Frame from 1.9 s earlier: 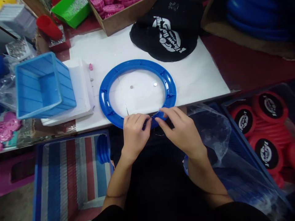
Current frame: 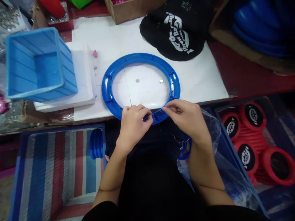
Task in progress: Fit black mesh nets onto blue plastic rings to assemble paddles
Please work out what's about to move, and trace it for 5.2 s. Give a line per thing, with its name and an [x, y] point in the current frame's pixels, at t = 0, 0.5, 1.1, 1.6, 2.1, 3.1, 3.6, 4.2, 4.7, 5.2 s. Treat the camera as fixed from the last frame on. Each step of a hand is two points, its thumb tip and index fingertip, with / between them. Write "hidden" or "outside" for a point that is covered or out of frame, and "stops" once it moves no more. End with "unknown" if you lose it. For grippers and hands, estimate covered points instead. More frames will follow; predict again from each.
thin wire string: [157, 110] [160, 109] [164, 107] [162, 108] [164, 109] [164, 110] [162, 111] [164, 111] [166, 112] [166, 110]
left hand: [148, 115]/[151, 117] [155, 114]/[156, 114] [156, 113]/[158, 115] [154, 114]/[155, 116] [154, 115]/[154, 118] [154, 117]/[156, 119] [157, 116]/[158, 117] [156, 118]/[157, 121] [156, 118]/[161, 116] [157, 119]/[164, 113]
right hand: [165, 109]/[167, 111] [163, 111]/[162, 107] [169, 104]/[169, 102] [164, 112]/[162, 107] [169, 106]/[172, 108] [168, 108]/[169, 106] [166, 114]/[161, 111] [168, 109]/[167, 108] [171, 112]/[167, 116] [169, 109]/[170, 112]

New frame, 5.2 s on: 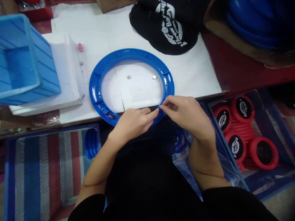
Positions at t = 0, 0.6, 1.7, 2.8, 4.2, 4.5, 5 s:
thin wire string: [159, 107] [160, 103] [161, 102] [158, 104] [163, 102] [160, 103] [159, 107]
left hand: [150, 118]/[157, 111] [145, 118]/[148, 117] [155, 105]/[155, 107] [153, 111]/[152, 111] [153, 110]/[154, 112] [153, 111]/[152, 114] [154, 111]/[153, 111]
right hand: [162, 107]/[163, 110] [167, 97]/[168, 100] [161, 102]/[164, 104] [160, 106]/[161, 110] [167, 100]/[167, 105] [163, 101]/[165, 104] [162, 109]/[163, 113]

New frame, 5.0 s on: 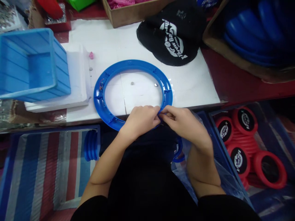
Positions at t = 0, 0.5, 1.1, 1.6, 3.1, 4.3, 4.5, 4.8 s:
left hand: [154, 116]/[154, 116] [151, 118]/[151, 121] [157, 116]/[156, 116] [156, 118]/[153, 120] [156, 116]/[153, 120] [151, 120]/[150, 122] stops
right hand: [162, 114]/[163, 118] [163, 109]/[164, 112] [163, 114]/[162, 118] [167, 108]/[165, 112] [170, 108]/[170, 113] [163, 107]/[164, 111] [161, 108]/[164, 112] [159, 109]/[167, 114]

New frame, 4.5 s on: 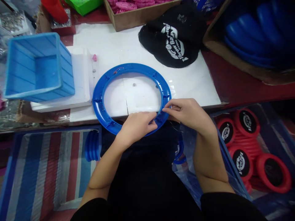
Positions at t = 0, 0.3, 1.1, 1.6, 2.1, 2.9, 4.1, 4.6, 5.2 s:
right hand: [162, 109]/[166, 113] [161, 110]/[168, 114] [162, 113]/[164, 124] [163, 110]/[168, 120] [164, 112]/[166, 124] [164, 110]/[168, 119] [162, 116]/[161, 114] [158, 114]/[162, 117] [162, 112]/[162, 117]

